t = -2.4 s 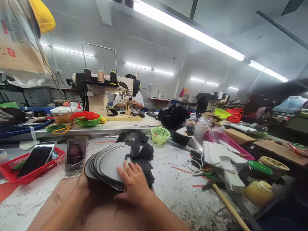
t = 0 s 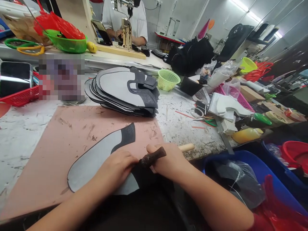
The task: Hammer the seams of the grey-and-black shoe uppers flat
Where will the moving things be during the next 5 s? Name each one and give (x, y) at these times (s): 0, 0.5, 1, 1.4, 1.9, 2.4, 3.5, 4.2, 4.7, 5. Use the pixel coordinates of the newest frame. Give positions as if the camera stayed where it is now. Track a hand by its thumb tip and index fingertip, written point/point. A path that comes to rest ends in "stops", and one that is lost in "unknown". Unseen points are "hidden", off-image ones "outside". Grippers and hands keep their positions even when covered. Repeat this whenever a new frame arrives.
wooden-handled hammer: (159, 155) (158, 151) (159, 149) (148, 153) (135, 161) (126, 160) (93, 169) (97, 163) (87, 178) (91, 173)
grey-and-black shoe upper: (91, 164) (93, 163) (93, 163) (89, 168) (90, 178) (94, 186) (95, 200) (113, 187) (106, 193) (105, 194)
left hand: (133, 162)/(139, 165) (135, 163)/(138, 167) (129, 163)/(136, 167) (121, 167)/(129, 172) (113, 171)/(120, 177) (105, 175)/(115, 176) (89, 174)/(101, 178) (97, 178)/(103, 179) (83, 185)/(97, 186) (85, 180)/(99, 185)
right hand: (151, 157)/(151, 158) (151, 151)/(151, 153) (152, 151)/(150, 152) (146, 155)/(143, 156) (138, 159)/(135, 161) (131, 162)/(130, 164) (121, 157)/(117, 159) (120, 155)/(118, 158) (111, 167)/(108, 169) (116, 166)/(115, 167)

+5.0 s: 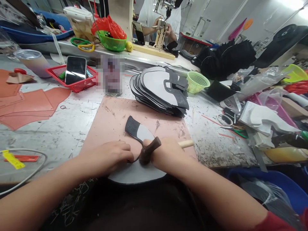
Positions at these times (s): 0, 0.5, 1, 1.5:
wooden-handled hammer: (153, 148) (159, 143) (153, 149) (147, 150)
grey-and-black shoe upper: (142, 173) (155, 139) (155, 136) (154, 136)
left hand: (127, 157)/(136, 164) (138, 153)/(141, 158) (131, 155)/(138, 161) (120, 159)/(130, 163)
right hand: (152, 151)/(150, 152) (159, 146)/(155, 146) (154, 152)/(150, 150) (148, 153)/(142, 152)

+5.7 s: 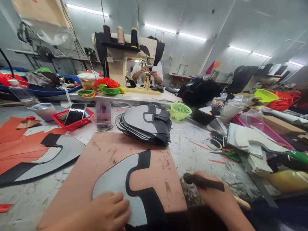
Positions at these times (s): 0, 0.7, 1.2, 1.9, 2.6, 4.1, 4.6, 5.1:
wooden-handled hammer: (209, 184) (170, 184) (166, 177) (158, 183) (146, 187) (144, 178) (137, 185) (138, 183)
grey-and-black shoe upper: hidden (112, 188) (111, 186) (110, 193) (115, 204) (139, 215) (135, 216) hidden
right hand: (199, 181)/(191, 182) (167, 191)/(167, 186) (166, 180)/(164, 179) (159, 184)/(156, 183) (147, 189)/(145, 189) (147, 181)/(144, 178) (139, 188)/(137, 188) (140, 187)/(138, 186)

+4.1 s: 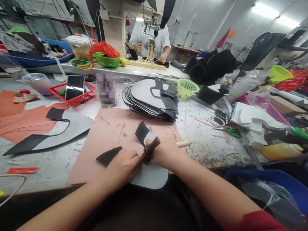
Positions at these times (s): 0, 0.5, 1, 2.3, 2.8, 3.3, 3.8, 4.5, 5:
wooden-handled hammer: (153, 148) (147, 152) (148, 151) (147, 153) (138, 155) (186, 139) (189, 141) (188, 140) (193, 151)
grey-and-black shoe upper: (149, 175) (145, 175) hidden (155, 142) (154, 140) (111, 137) (65, 134) (70, 125) (70, 125)
grey-and-black shoe upper: (144, 90) (144, 90) (144, 90) (144, 90) (144, 90) (144, 90) (144, 90) (143, 87) (126, 149)
left hand: (136, 160)/(139, 163) (128, 163)/(135, 168) unknown
right hand: (156, 149)/(153, 147) (149, 154)/(147, 155) (150, 154)/(148, 154) (149, 157)/(145, 156) (138, 158)/(136, 158) (179, 144)/(171, 145) (181, 145)/(177, 146) (183, 142)/(176, 143) (187, 150)/(180, 149)

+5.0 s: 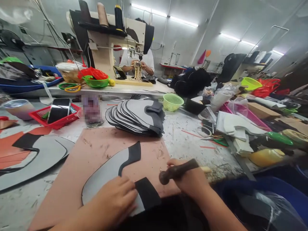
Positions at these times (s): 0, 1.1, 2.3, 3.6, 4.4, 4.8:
wooden-handled hammer: (181, 169) (163, 163) (143, 174) (137, 171) (133, 174) (129, 179)
grey-and-black shoe upper: (106, 177) (108, 176) (102, 192) hidden (125, 208) (119, 211)
left hand: (138, 192)/(137, 196) (139, 180)/(145, 183) (122, 191)/(130, 196) unknown
right hand: (174, 169)/(169, 168) (159, 165)/(157, 166) (143, 174)/(143, 178) (139, 175)/(137, 177) (134, 175)/(133, 178) (132, 178)/(130, 182)

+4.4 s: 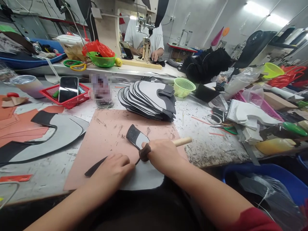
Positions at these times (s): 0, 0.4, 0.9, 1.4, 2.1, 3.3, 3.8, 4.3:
wooden-handled hammer: (147, 151) (143, 155) (146, 151) (142, 155) (134, 153) (188, 136) stops
grey-and-black shoe upper: (143, 176) (139, 178) (147, 164) (148, 147) (141, 144) (66, 148) (53, 137) (52, 131)
left hand: (126, 166)/(133, 170) (121, 167)/(130, 171) (130, 164)/(135, 168) (125, 163)/(133, 169) (107, 169)/(120, 170) (72, 152)/(92, 140) (63, 154)/(55, 142) (90, 119)/(84, 110)
right hand: (148, 151)/(146, 154) (146, 154)/(143, 157) (149, 150)/(148, 153) (145, 155)/(143, 156) (134, 157)/(132, 159) (177, 142)/(172, 137) unknown

